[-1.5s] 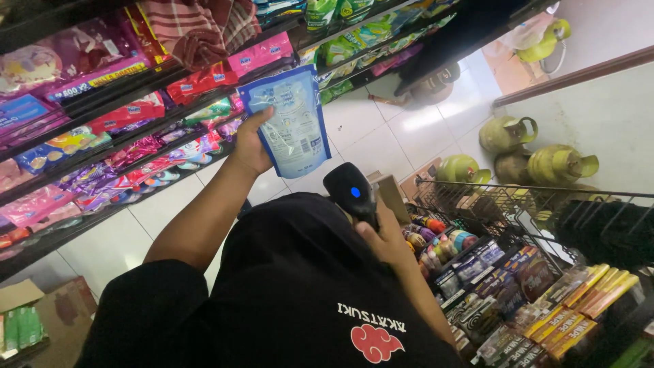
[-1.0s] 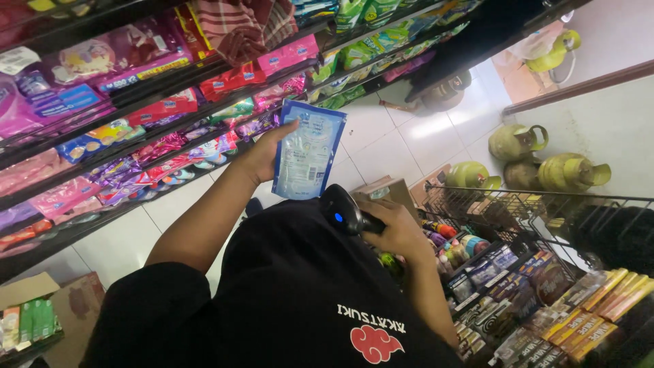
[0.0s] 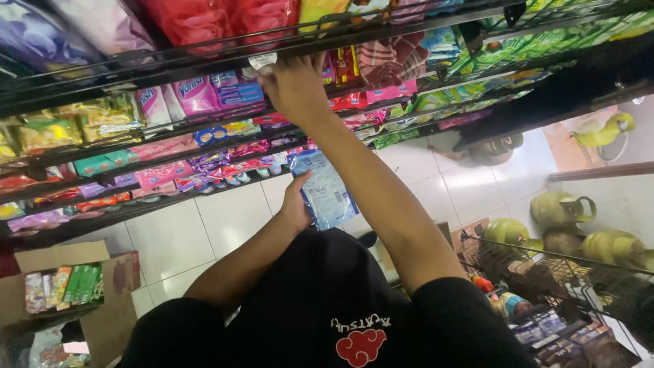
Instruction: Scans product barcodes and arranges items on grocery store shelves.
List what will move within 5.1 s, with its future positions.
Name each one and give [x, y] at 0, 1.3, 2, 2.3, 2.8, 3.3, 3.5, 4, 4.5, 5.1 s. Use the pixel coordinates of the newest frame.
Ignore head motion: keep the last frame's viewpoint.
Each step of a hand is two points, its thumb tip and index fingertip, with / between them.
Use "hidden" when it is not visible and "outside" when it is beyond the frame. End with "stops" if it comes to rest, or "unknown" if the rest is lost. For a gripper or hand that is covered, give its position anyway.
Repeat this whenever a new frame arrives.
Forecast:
blue Trika refill pouch: [324, 189] [575, 76] outside outside outside outside outside outside outside outside
left hand: [310, 173]/[332, 170] [510, 137]/[528, 88] [468, 105]/[469, 100] [461, 112]/[460, 111] [448, 124]/[447, 125] [447, 128]/[448, 131] [446, 129]/[447, 132] [448, 121]/[449, 125] [451, 110]/[446, 110] [445, 133]/[442, 134]
right hand: [261, 79]/[268, 68] [574, 76]/[593, 61] outside outside outside outside [465, 6]/outside outside [468, 19]/outside [529, 80]/[523, 77]

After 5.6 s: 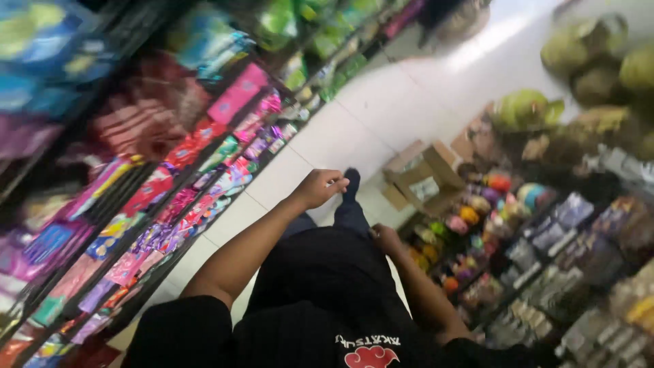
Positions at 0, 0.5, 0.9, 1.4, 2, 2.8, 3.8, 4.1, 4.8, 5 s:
white Trika refill pouch: hidden [407, 178] [397, 176] [394, 194] [401, 177] [378, 243] [392, 263] [395, 265] [413, 240] [416, 239]
left hand: [346, 185]/[341, 190] [370, 239]/[366, 227] [364, 237]/[358, 225] [360, 238]/[355, 226] [359, 236]/[353, 220] [357, 228]/[362, 225] [372, 254]/[371, 257] [380, 241]/[377, 238] [376, 251]/[380, 240] [375, 243]/[378, 235]
right hand: [368, 232]/[371, 231] [385, 210]/[384, 216] [390, 186]/[394, 184] [393, 194]/[403, 194] [385, 192]/[395, 186] [365, 264]/[372, 253] [403, 275]/[410, 276] [406, 273]/[416, 272] [446, 245]/[439, 233] [455, 242]/[447, 231]

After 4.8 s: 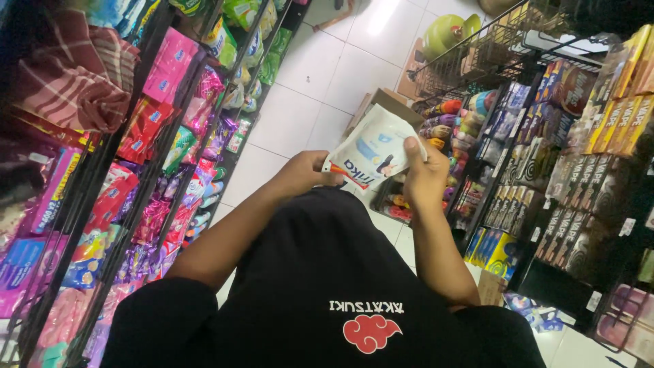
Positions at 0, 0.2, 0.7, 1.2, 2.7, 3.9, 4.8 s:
black handheld barcode scanner: hidden hidden hidden hidden [43, 250] [357, 160] [139, 202]
white Trika refill pouch: [372, 150] [377, 149] [385, 131] [308, 154] hidden [293, 99] [226, 177]
left hand: [340, 181]/[344, 171] [337, 174]/[339, 166] [335, 138]/[356, 155] [295, 120]/[321, 122] [202, 200]/[215, 178] [297, 117]/[303, 97] [194, 189]/[215, 159]
right hand: [409, 141]/[400, 136] [420, 136]/[409, 132] [411, 145]/[404, 141] [333, 200]/[322, 179] [108, 246]/[54, 222] [381, 180]/[364, 147] [189, 210]/[145, 186]

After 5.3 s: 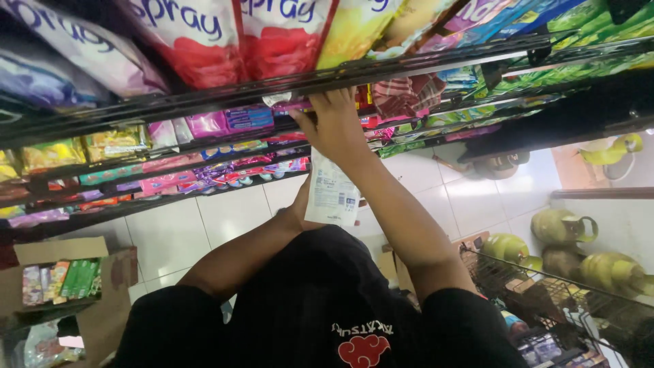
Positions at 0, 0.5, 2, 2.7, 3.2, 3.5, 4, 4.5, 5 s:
white Trika refill pouch: [333, 189] [402, 186] outside outside outside outside outside outside outside
left hand: [315, 159]/[353, 166] [395, 191]/[393, 163] [473, 143]/[474, 133] [473, 148]/[475, 140] [463, 146]/[466, 139] [467, 150]/[470, 142] [467, 155]/[471, 149] [468, 156]/[472, 150] [466, 156]/[467, 149]
right hand: [296, 113]/[306, 91] [382, 206]/[377, 200] outside [571, 3]/outside [549, 28]/outside [538, 27]/outside [544, 15]/outside [537, 35]/outside [519, 27]/outside

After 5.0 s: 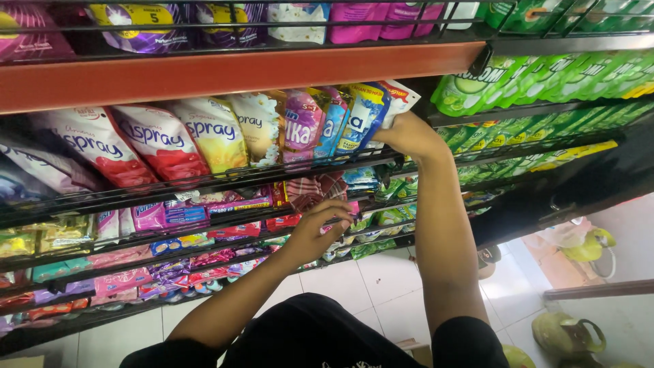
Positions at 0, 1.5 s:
white Trika refill pouch: [394, 106] [411, 108]
left hand: [346, 226]/[349, 221] [326, 235]/[330, 231]
right hand: [366, 136]/[363, 107] [396, 126]/[393, 111]

